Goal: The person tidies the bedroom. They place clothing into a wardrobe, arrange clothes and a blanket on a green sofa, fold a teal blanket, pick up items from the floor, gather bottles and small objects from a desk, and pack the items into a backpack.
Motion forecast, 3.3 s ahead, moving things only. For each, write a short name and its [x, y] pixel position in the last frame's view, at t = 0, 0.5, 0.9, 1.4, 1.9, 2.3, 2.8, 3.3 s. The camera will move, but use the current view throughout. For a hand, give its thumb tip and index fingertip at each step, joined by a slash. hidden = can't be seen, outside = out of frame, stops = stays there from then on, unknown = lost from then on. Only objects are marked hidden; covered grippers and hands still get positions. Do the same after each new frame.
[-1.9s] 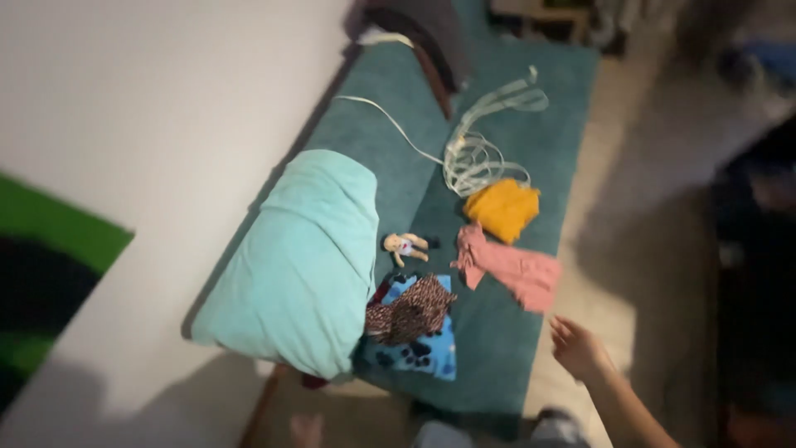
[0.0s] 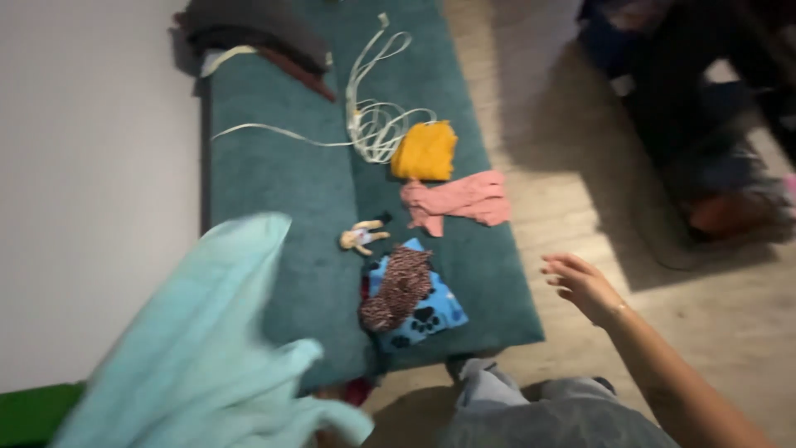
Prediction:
right hand: [557, 264]/[548, 260] outside outside outside outside outside outside unknown

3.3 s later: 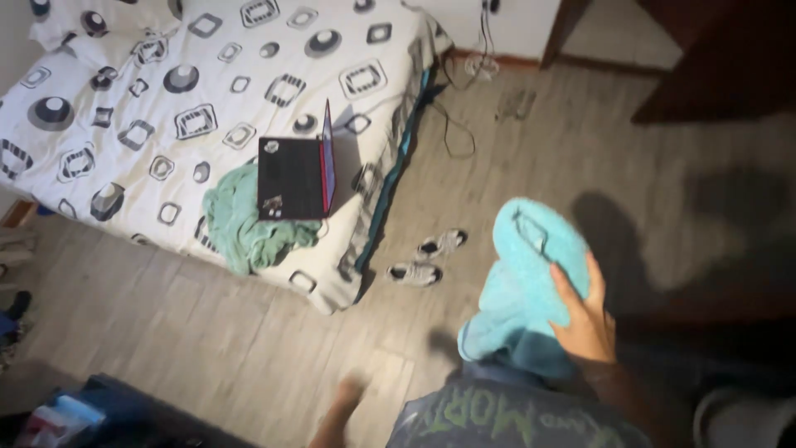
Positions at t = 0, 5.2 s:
left hand: [382, 363]/[386, 353] [123, 402]/[125, 404]
right hand: [549, 321]/[552, 268] [40, 243]/[35, 247]

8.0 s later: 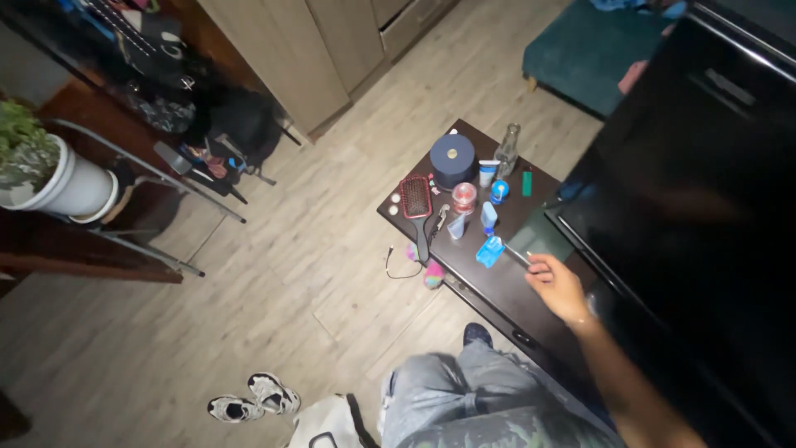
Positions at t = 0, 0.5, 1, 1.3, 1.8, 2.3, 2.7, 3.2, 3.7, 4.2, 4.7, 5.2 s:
light blue cosmetic bottle: [489, 217] [490, 220] [492, 206] [520, 207] [509, 265] [509, 293] [522, 299] [507, 251] [486, 223] [484, 236] [477, 228] [471, 256]
small pale grey cosmetic tube: [458, 227] [458, 227] [458, 227] [458, 227] [468, 226] [511, 276] [536, 290] [530, 259] [498, 233] [503, 243] [487, 234] [486, 232]
blue plastic wrapper: [490, 251] [490, 251] [490, 251] [490, 251] [490, 251] [498, 248] [490, 258] [463, 221] [424, 213] [393, 225] [379, 229] [374, 230]
right hand: [527, 279]/[529, 263] [481, 245]/[482, 227] [484, 232]/[488, 211] [517, 227]/[523, 214] [509, 276]/[518, 269] [513, 290]/[507, 289] [521, 297]/[534, 292] [499, 253]/[512, 251] [475, 228]/[489, 223] [471, 245]/[489, 241] [469, 241]/[490, 222] [470, 261]/[483, 250]

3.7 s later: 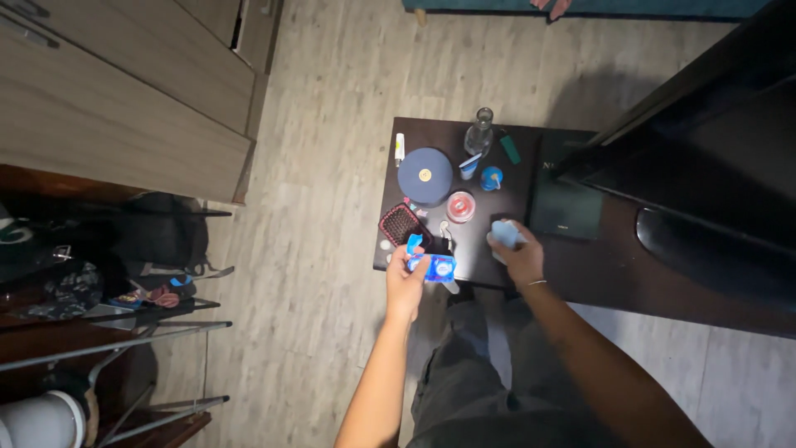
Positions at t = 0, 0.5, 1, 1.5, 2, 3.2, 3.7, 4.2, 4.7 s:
light blue cosmetic bottle: [502, 235] [502, 241] [494, 243] [506, 277] [494, 255] [487, 252] stops
small pale grey cosmetic tube: [514, 229] [518, 230] [501, 235] [493, 235] stops
blue plastic wrapper: [432, 264] [410, 299] [395, 309] [390, 312] [389, 329] [368, 330] [365, 259] [376, 258] [372, 253]
black and silver corkscrew: [446, 236] [446, 236] [446, 236] [446, 236] [446, 236] [448, 244] [449, 254] [445, 243] [446, 251]
left hand: [429, 260]/[421, 252] [416, 301]/[407, 286] [401, 309]/[391, 296] [394, 312]/[383, 300] [392, 326]/[383, 315] [362, 310]/[368, 306] [389, 269]/[371, 258] [390, 263]/[379, 261] [387, 256]/[377, 256]
right hand: [490, 242]/[499, 226] [490, 254]/[505, 238] [489, 254]/[500, 224] [502, 275]/[511, 258] [484, 263]/[506, 257] [451, 265]/[445, 256] [445, 268]/[449, 254] [439, 279]/[440, 252] [414, 270]/[412, 253]

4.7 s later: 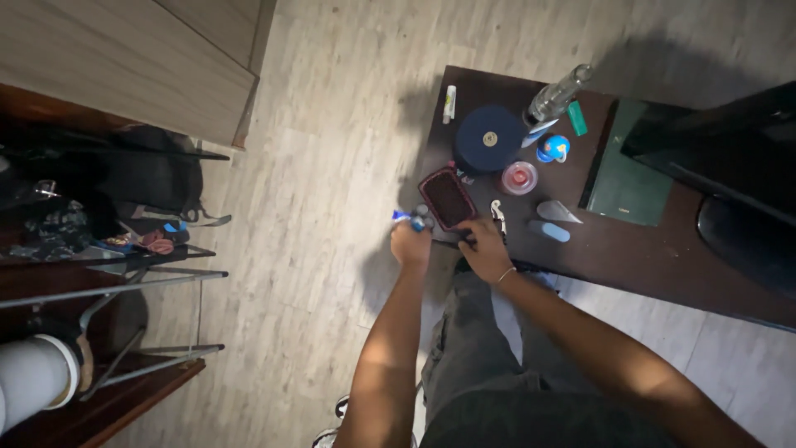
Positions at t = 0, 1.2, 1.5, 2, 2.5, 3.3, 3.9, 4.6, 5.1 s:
blue plastic wrapper: [408, 220] [390, 242] [396, 246] [396, 240] [384, 252] [409, 213] [469, 246] [504, 234] [492, 238]
clear glass bottle: [557, 96] [548, 104] [545, 106] [546, 109] [544, 109] [543, 108] [676, 216] [557, 300] [568, 298]
left hand: [424, 225]/[413, 224] [418, 242]/[411, 242] [423, 246]/[416, 245] [422, 237]/[416, 235] [408, 247]/[406, 246] [425, 221]/[414, 206] [495, 258]/[488, 247] [512, 255]/[502, 244] [516, 251]/[500, 246]
right hand: [459, 245]/[459, 226] [565, 92]/[567, 71] [564, 97]/[567, 76] [563, 101]/[569, 77] [561, 99]/[565, 77] [559, 93]/[565, 72] [754, 200]/outside [551, 303]/[545, 282] [558, 302]/[552, 286]

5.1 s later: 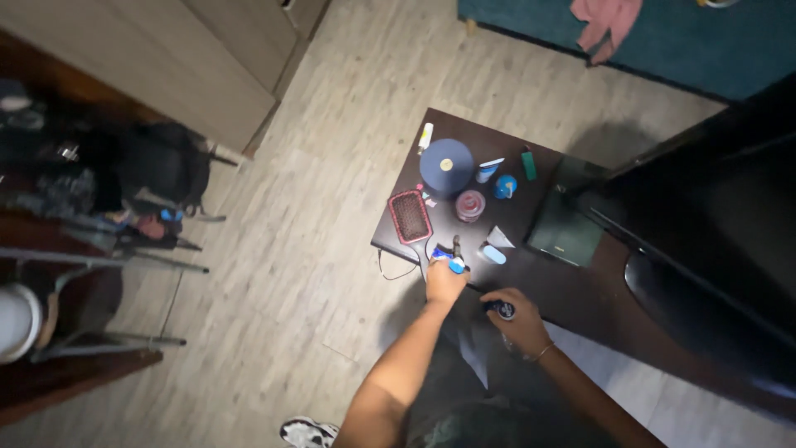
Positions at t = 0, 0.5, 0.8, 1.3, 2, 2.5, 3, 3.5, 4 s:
blue plastic wrapper: [449, 260] [419, 295] [357, 392] outside outside outside outside outside outside
clear glass bottle: [507, 324] [498, 328] [400, 366] [176, 424] outside outside outside outside outside
black and silver corkscrew: [456, 246] [455, 300] [362, 357] [137, 426] outside outside outside outside outside
left hand: [468, 275]/[455, 269] [442, 297]/[438, 289] [377, 378]/[367, 368] outside outside outside outside outside outside
right hand: [491, 317]/[487, 302] [477, 321]/[475, 306] [379, 357]/[359, 320] [137, 424]/[134, 417] outside outside outside outside outside

